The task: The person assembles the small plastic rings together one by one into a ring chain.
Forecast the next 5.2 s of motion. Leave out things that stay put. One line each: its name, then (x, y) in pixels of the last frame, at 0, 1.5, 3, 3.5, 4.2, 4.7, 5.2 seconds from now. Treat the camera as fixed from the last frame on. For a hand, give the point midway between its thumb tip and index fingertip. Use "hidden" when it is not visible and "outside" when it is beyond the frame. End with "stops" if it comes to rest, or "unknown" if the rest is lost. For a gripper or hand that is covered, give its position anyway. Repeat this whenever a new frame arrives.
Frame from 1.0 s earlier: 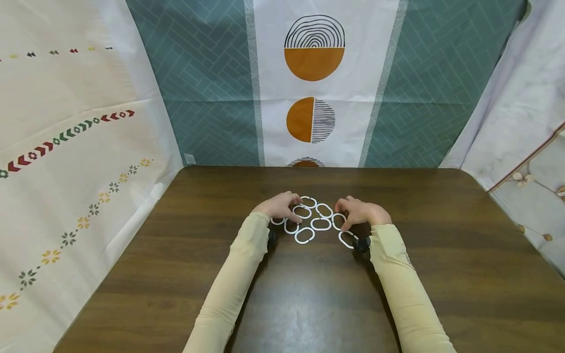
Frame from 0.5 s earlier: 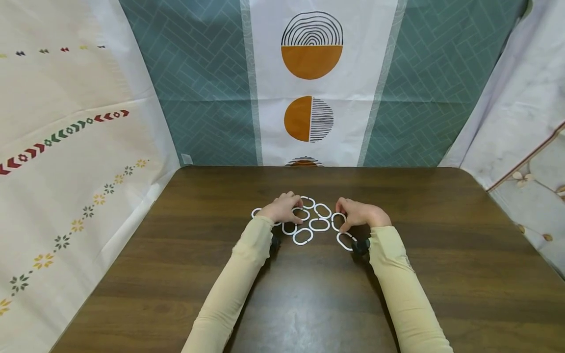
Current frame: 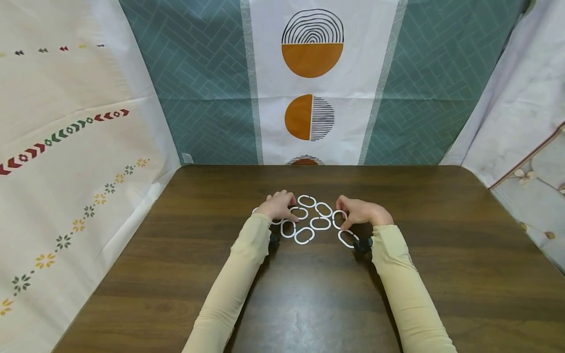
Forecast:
white plastic ring: (298, 213) (305, 196) (321, 189) (317, 191) (310, 195) stops
white plastic ring: (340, 220) (338, 190) (323, 182) (322, 182) (317, 180) stops
left hand: (295, 214) (301, 192) (312, 182) (313, 182) (307, 181) stops
right hand: (339, 221) (336, 182) (323, 179) (324, 178) (323, 199) (328, 220) (333, 214)

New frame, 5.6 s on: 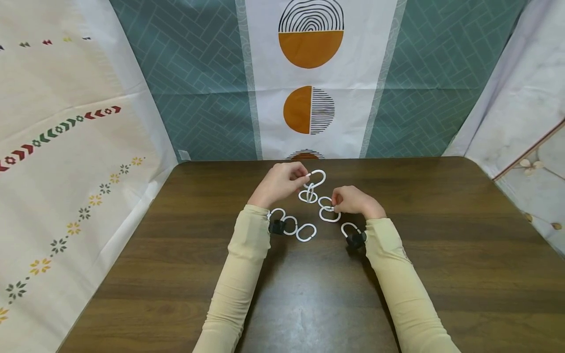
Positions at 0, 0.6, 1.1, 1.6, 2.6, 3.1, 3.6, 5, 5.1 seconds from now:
white plastic ring: (310, 193) (308, 195) (311, 198) (319, 200) (316, 206) (309, 207) (302, 207) stops
white plastic ring: (316, 178) (315, 183) (316, 188) (319, 192) (316, 198) (313, 196) (305, 193) stops
white plastic ring: (330, 214) (340, 196) (332, 194) (328, 197) (323, 188) (317, 183) (311, 182) (307, 186) (307, 186)
left hand: (306, 179) (305, 182) (309, 188) (315, 191) (312, 191) (307, 184) (299, 184) (296, 187) (296, 188)
right hand: (334, 207) (333, 186) (324, 183) (321, 185) (318, 180) (316, 177) (321, 182) (335, 195) (334, 194)

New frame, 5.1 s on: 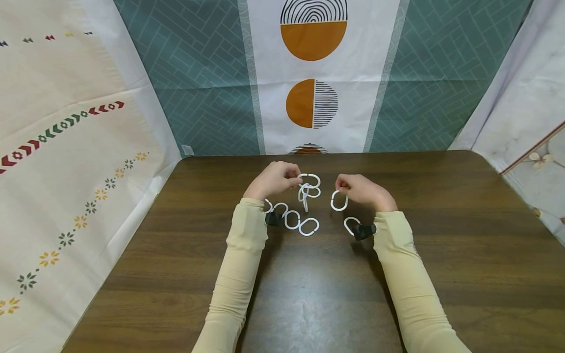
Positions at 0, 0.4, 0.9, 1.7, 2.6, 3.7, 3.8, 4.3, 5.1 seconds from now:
white plastic ring: (305, 191) (304, 192) (306, 191) (317, 191) (314, 192) (312, 201) (312, 202) (306, 195) (301, 193)
white plastic ring: (339, 200) (339, 192) (330, 179) (324, 181) (325, 178) (317, 174) (317, 174) (312, 170) (303, 164)
left hand: (298, 183) (297, 183) (300, 184) (305, 187) (308, 184) (306, 181) (305, 179) (300, 172) (293, 167)
right hand: (337, 189) (335, 180) (327, 168) (318, 167) (320, 168) (319, 168) (319, 167) (319, 169) (314, 200)

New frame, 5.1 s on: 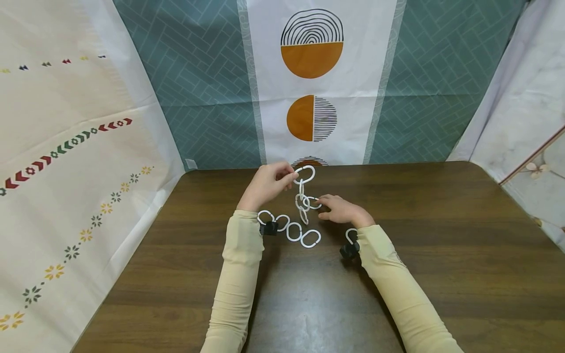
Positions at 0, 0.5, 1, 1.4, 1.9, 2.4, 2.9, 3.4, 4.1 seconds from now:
white plastic ring: (302, 203) (302, 200) (302, 202) (304, 203) (313, 205) stops
white plastic ring: (301, 189) (299, 189) (301, 190) (303, 191) (310, 192) (312, 189) (315, 191) stops
white plastic ring: (304, 175) (303, 175) (303, 176) (304, 177) (306, 181) (309, 178) (314, 180) stops
white plastic ring: (313, 202) (318, 208) (323, 214) (325, 206) (333, 191) (336, 165) (327, 165) (322, 171) (324, 170)
left hand: (294, 178) (292, 179) (292, 178) (293, 178) (296, 180) (298, 180) (303, 181) stops
right hand: (315, 210) (323, 220) (327, 222) (329, 207) (339, 188) (343, 168) (335, 167) (331, 172) (332, 173)

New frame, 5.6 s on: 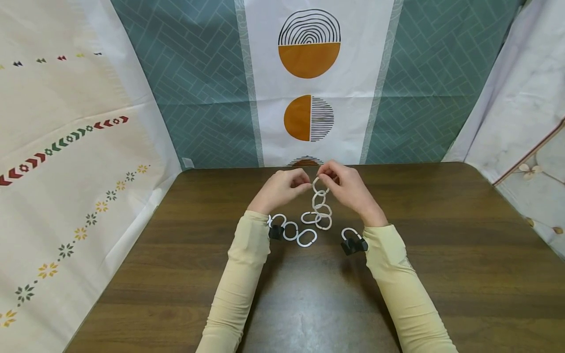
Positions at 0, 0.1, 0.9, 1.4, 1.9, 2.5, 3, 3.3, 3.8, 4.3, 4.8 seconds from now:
white plastic ring: (323, 222) (324, 222) (320, 227) (319, 223) (318, 223) (319, 223) (318, 224) (317, 223) (312, 221) (306, 218) (308, 216)
white plastic ring: (323, 212) (324, 211) (322, 216) (319, 213) (317, 213) (318, 213) (317, 212) (315, 211) (311, 211) (307, 207) (309, 205)
white plastic ring: (319, 200) (321, 202) (319, 202) (319, 201) (317, 201) (317, 201) (315, 200) (313, 199) (309, 197) (308, 192) (309, 191)
white plastic ring: (320, 184) (320, 188) (320, 188) (319, 187) (317, 186) (317, 187) (316, 187) (313, 186) (309, 183) (307, 178) (308, 176)
white plastic ring: (351, 237) (351, 237) (351, 237) (354, 237) (364, 238) (362, 241) (351, 206) (335, 183) (329, 174) stops
right hand: (317, 176) (314, 179) (340, 213) (351, 242) (359, 242) (365, 243) (351, 207) (336, 184) (329, 167) stops

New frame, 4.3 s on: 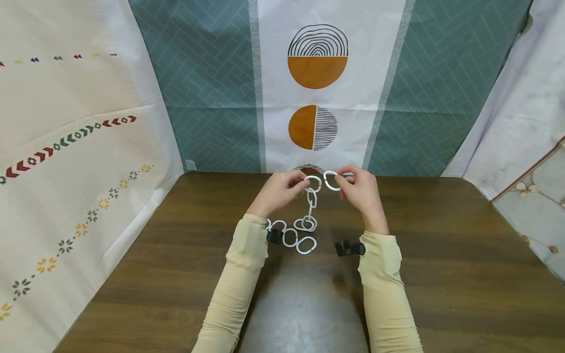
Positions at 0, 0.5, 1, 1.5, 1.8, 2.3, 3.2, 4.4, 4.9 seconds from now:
white plastic ring: (303, 225) (304, 224) (305, 222) (305, 224) (312, 230) (316, 231) hidden (309, 232) (311, 232)
white plastic ring: (309, 225) (312, 223) (314, 220) (313, 223) (325, 229) (323, 228) hidden (310, 229) (309, 228)
white plastic ring: (310, 213) (312, 211) (314, 209) (315, 211) (327, 219) (317, 216) (303, 213) (298, 219) (306, 217)
white plastic ring: (312, 198) (313, 197) (314, 196) (317, 198) (327, 205) (318, 204) (303, 202) (300, 203) (309, 207)
white plastic ring: (312, 184) (312, 182) (315, 181) (318, 184) (329, 190) (317, 189) (302, 188) (299, 192) (310, 195)
white plastic ring: (334, 180) (332, 182) (329, 182) (332, 176) (329, 172) (321, 174) (307, 173) (297, 185) (308, 184)
white plastic ring: (306, 245) (306, 245) (306, 245) (306, 245) (306, 245) (306, 245) (306, 245) (310, 214) (322, 178)
left hand: (306, 186) (307, 184) (309, 185) (313, 188) (315, 193) (310, 183) (297, 179) (295, 188) (299, 188)
right hand: (334, 176) (332, 178) (330, 177) (336, 171) (334, 169) (322, 177) (306, 240) (314, 214) (327, 183)

